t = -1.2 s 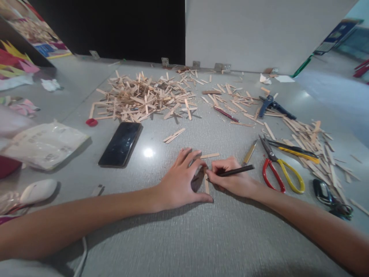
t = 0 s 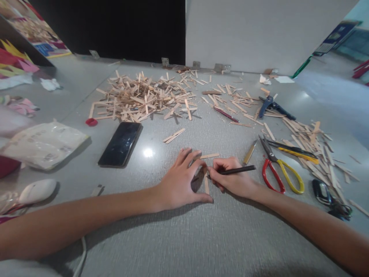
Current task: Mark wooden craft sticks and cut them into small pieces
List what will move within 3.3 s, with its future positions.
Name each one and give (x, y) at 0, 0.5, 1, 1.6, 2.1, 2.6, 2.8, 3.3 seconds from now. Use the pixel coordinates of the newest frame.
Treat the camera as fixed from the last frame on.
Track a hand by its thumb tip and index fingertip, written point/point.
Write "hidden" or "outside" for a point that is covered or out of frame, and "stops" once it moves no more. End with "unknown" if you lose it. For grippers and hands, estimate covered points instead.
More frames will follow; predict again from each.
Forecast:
left hand: (213, 205)/(205, 168) (212, 204)/(205, 168) (212, 204)/(205, 169) (213, 204)/(206, 169) (212, 204)/(205, 168) (212, 204)/(206, 168) (212, 204)/(206, 168) (214, 204)/(204, 155)

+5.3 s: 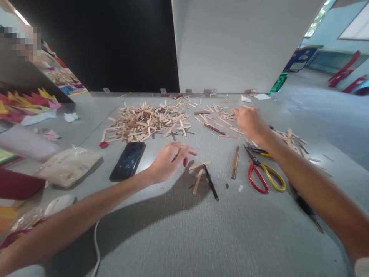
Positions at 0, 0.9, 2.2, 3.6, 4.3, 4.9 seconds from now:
black pen: (210, 182) (224, 176) (218, 157) stops
wooden craft stick: (198, 182) (200, 180) (205, 190) (207, 188) stops
slim yellow craft knife: (235, 162) (235, 162) (235, 162) (243, 145) (242, 147) (232, 180)
right hand: (232, 115)/(230, 115) (230, 171)/(220, 175) (248, 147)/(238, 147) (225, 152)/(231, 156) (234, 142)/(232, 155) (211, 178)/(210, 186)

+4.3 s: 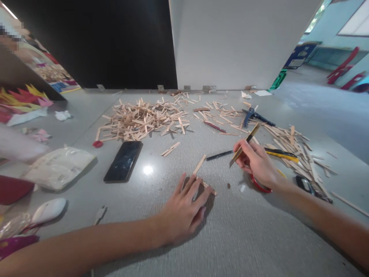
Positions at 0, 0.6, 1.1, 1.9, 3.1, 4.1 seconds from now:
wooden craft stick: (208, 187) (207, 186) (207, 186) (206, 186) (206, 179) (207, 186)
slim yellow craft knife: (244, 145) (232, 179) (231, 181) (236, 184) (233, 160) (235, 187)
left hand: (204, 208)/(210, 189) (206, 214)/(214, 192) (202, 209)/(203, 190) (202, 211)/(202, 196) (191, 178)/(194, 181) (208, 214)/(217, 192)
right hand: (237, 139)/(234, 153) (212, 178)/(211, 186) (211, 180)/(210, 190) (211, 179)/(216, 190) (221, 159)/(216, 171) (211, 180)/(217, 192)

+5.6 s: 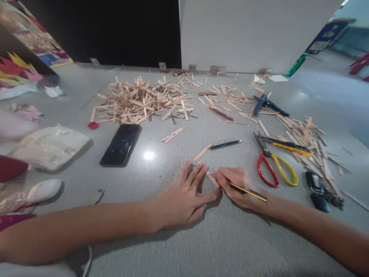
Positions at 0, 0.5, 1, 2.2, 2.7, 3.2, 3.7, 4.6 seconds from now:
slim yellow craft knife: (243, 190) (246, 192) (250, 185) (253, 180) (243, 176) stops
left hand: (204, 206)/(218, 191) (205, 207)/(221, 190) (205, 206)/(221, 187) (205, 204)/(216, 183) (203, 203)/(219, 179) stops
right hand: (214, 175)/(220, 188) (216, 174)/(223, 189) (222, 169)/(224, 185) (225, 161)/(225, 180) (214, 166)/(219, 177) (215, 166)/(224, 181) stops

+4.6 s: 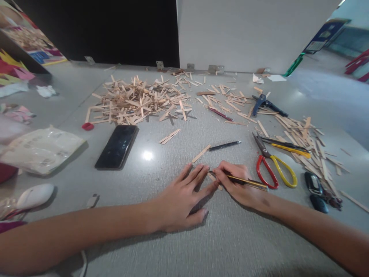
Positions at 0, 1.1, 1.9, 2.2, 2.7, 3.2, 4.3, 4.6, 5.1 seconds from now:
slim yellow craft knife: (242, 181) (244, 187) (246, 189) (248, 187) (249, 188) (243, 183) stops
right hand: (213, 168)/(222, 183) (214, 173)/(224, 187) (216, 172)/(225, 188) (218, 173)/(227, 188) (222, 172)/(226, 188) (216, 170)/(223, 185) stops

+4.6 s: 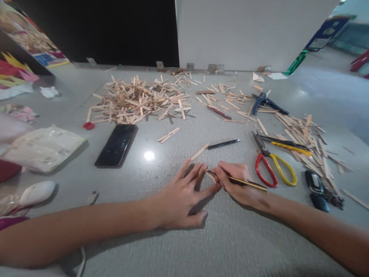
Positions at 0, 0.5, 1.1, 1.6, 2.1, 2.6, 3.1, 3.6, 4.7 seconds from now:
slim yellow craft knife: (242, 182) (242, 182) (243, 184) (245, 185) (248, 185) (242, 181) (241, 181) (242, 188) (245, 190)

